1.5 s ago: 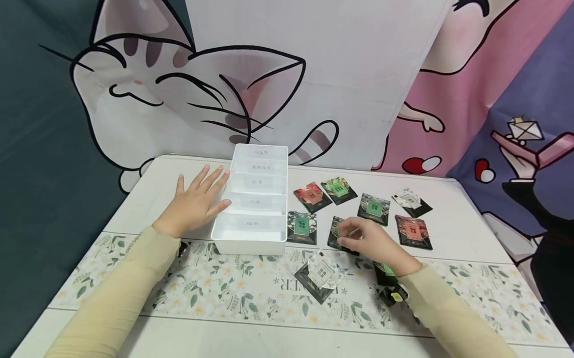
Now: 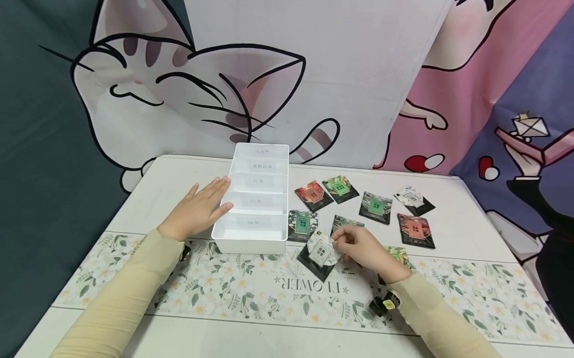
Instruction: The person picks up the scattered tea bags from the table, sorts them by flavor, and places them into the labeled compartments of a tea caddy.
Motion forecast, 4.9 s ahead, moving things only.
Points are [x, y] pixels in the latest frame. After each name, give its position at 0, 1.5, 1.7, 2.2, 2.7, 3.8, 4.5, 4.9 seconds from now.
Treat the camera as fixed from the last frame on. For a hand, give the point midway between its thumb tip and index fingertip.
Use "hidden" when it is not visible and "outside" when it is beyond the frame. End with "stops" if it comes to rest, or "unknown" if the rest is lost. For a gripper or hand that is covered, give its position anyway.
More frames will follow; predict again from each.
white and black tea bag: [320, 255] [317, 206] [317, 197] [307, 184] [285, 181] [267, 200] [268, 204] [268, 204]
right hand: [333, 243] [330, 194] [331, 185] [323, 170] [300, 168] [273, 188] [293, 188] [303, 200]

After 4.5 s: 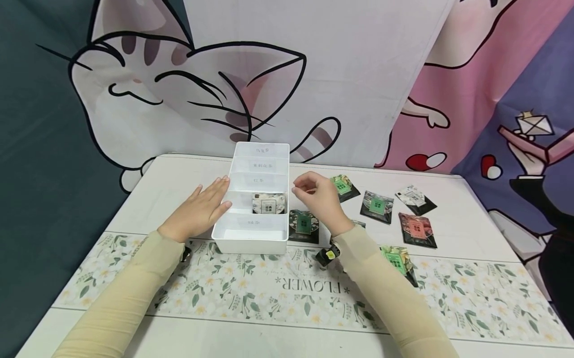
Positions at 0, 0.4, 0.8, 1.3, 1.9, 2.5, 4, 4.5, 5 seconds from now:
right hand: [294, 187] [304, 200] [313, 209] [312, 215] [313, 219] [313, 217] [307, 218] [309, 216] [312, 206]

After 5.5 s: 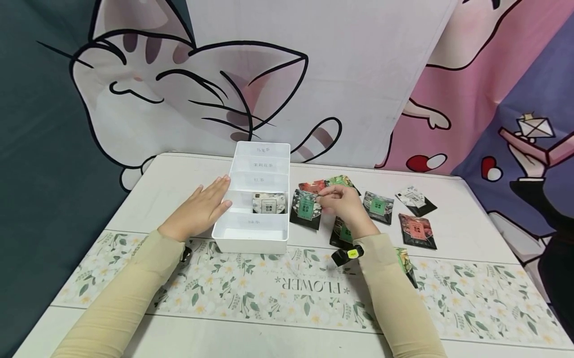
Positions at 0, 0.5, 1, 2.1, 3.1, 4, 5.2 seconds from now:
dark green tea bag with white flowers: [306, 209] [310, 190] [311, 170] [280, 148] [273, 165] stops
right hand: [317, 197] [324, 179] [328, 160] [295, 140] [294, 155] [315, 181] [321, 192]

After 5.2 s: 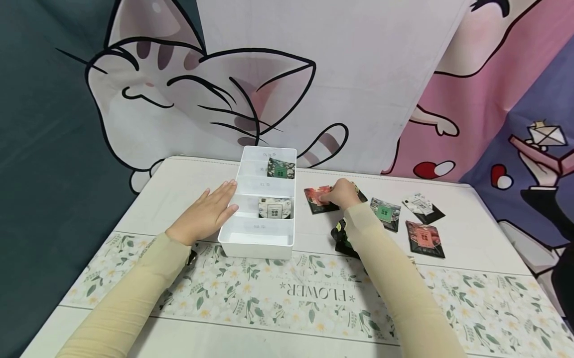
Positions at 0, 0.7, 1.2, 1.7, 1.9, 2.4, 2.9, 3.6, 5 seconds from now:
red and black tea bag: [318, 200] [319, 200] [319, 198] [316, 190] [316, 187] [319, 175] [311, 166] [291, 164] [279, 186]
right hand: [327, 197] [328, 199] [327, 192] [327, 186] [328, 184] [331, 175] [324, 166] [304, 165] [294, 180]

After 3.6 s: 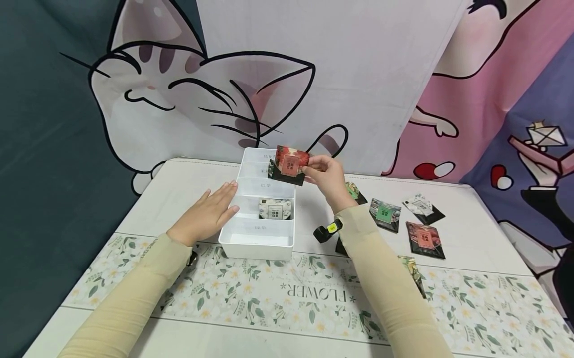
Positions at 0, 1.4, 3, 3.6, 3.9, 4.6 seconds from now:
red and black tea bag: [291, 165] [279, 187] stops
right hand: [304, 166] [294, 181] [348, 217] [363, 231] stops

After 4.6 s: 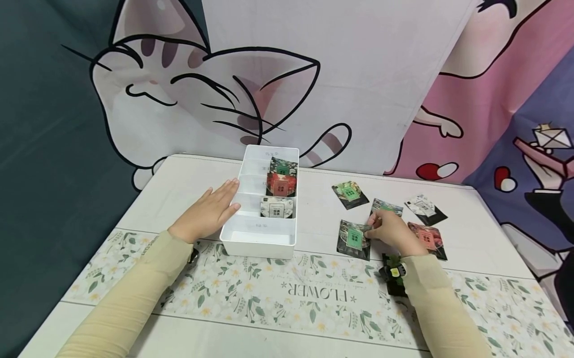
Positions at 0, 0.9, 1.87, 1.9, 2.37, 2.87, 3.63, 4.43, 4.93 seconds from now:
green and black tea bag: [354, 240] [345, 226] [335, 207] [335, 207] [326, 199] [305, 200] [278, 213] [272, 231] [272, 231]
right hand: [368, 233] [357, 215] [351, 198] [350, 197] [343, 188] [323, 189] [292, 202] [294, 207] [315, 197]

